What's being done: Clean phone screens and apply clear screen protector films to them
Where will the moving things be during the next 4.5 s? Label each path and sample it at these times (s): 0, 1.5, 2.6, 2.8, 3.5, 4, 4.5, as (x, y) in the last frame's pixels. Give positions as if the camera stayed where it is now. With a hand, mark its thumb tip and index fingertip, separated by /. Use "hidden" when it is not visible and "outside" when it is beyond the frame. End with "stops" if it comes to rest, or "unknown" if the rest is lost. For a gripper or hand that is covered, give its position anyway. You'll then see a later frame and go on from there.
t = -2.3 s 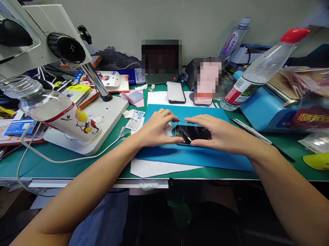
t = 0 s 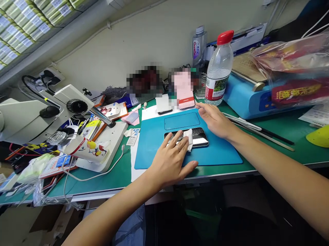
white cleaning wipe: (188, 139) (173, 143) (201, 124) (197, 129) (165, 136) (201, 130) (168, 145)
left hand: (196, 162)/(191, 142) (187, 162)/(179, 145) (231, 145)/(206, 126) (218, 146)/(199, 128) (175, 147)/(170, 135) (228, 150)/(205, 129) (179, 162)/(172, 145)

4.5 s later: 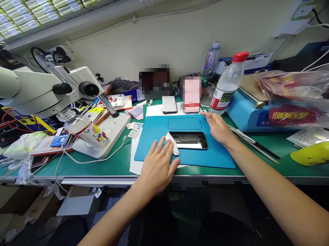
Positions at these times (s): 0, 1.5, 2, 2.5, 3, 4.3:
white cleaning wipe: (172, 143) (206, 140) (173, 136) (177, 131) (199, 131) (171, 133)
left hand: (180, 159)/(175, 143) (224, 159)/(210, 141) (181, 145)/(176, 135) (193, 143)/(180, 131) (226, 147)/(203, 130) (182, 142)/(172, 132)

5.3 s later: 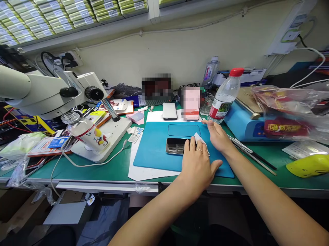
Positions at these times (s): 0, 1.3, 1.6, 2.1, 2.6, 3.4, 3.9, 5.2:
white cleaning wipe: (200, 141) (168, 147) (175, 141) (198, 142) (198, 153) (171, 142) (201, 141) (174, 142)
left hand: (222, 159)/(204, 141) (182, 163)/(170, 146) (189, 153)/(176, 139) (224, 163)/(200, 141) (219, 178)/(201, 153) (182, 153)/(173, 141) (229, 158)/(203, 138) (185, 156)/(177, 141)
right hand: (210, 119)/(198, 121) (210, 119)/(198, 122) (209, 120)/(198, 123) (211, 119)/(198, 123) (211, 119)/(198, 123) (210, 120)/(197, 124) (213, 118)/(199, 123) (201, 154)/(198, 135)

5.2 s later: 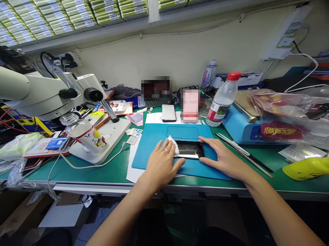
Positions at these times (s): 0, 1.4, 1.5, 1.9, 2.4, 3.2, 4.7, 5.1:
white cleaning wipe: (173, 144) (186, 142) (198, 142) (199, 147) (169, 149) (200, 140) (198, 142) (201, 148)
left hand: (184, 158)/(176, 143) (207, 162)/(190, 143) (223, 165)/(201, 142) (226, 176)/(203, 150) (178, 164)/(172, 149) (229, 158)/(206, 141) (232, 166)/(205, 143) (227, 178)/(206, 151)

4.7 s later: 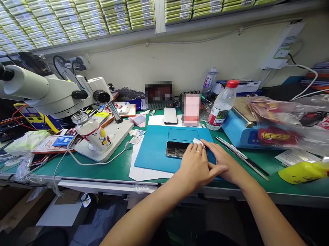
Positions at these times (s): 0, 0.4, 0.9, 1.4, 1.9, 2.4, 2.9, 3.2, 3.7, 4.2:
white cleaning wipe: (198, 144) (201, 150) (172, 151) (169, 152) (169, 144) (187, 145) (201, 145) (196, 155) (168, 151) (167, 151)
left hand: (230, 167)/(205, 145) (225, 178)/(206, 154) (182, 169)/(176, 152) (175, 169)/(172, 153) (179, 157)/(172, 144) (206, 161)/(193, 146) (235, 172)/(207, 149) (218, 190)/(201, 160) (177, 169)/(171, 151) (177, 171)/(171, 152)
right hand: (201, 158)/(198, 140) (200, 161)/(197, 142) (198, 162)/(197, 142) (199, 160)/(197, 143) (199, 160)/(197, 142) (200, 159)/(199, 139) (200, 160)/(199, 140) (198, 171)/(198, 140) (198, 168)/(198, 141) (198, 167)/(197, 142)

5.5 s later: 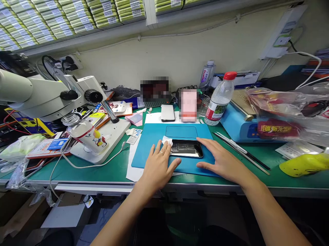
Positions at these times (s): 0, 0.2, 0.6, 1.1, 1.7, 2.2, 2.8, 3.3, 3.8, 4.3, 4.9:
white cleaning wipe: (167, 142) (167, 142) (167, 142) (167, 142) (187, 138) (194, 138) (194, 150) (163, 149) (167, 140) (167, 138) (194, 138)
right hand: (196, 163)/(195, 138) (196, 162)/(195, 138) (196, 162)/(196, 138) (196, 162)/(195, 138) (197, 159)/(196, 138) (200, 155)/(198, 137) (197, 162)/(195, 137) (197, 160)/(196, 137) (196, 159)/(195, 138) (197, 158)/(196, 138) (205, 155)/(197, 137)

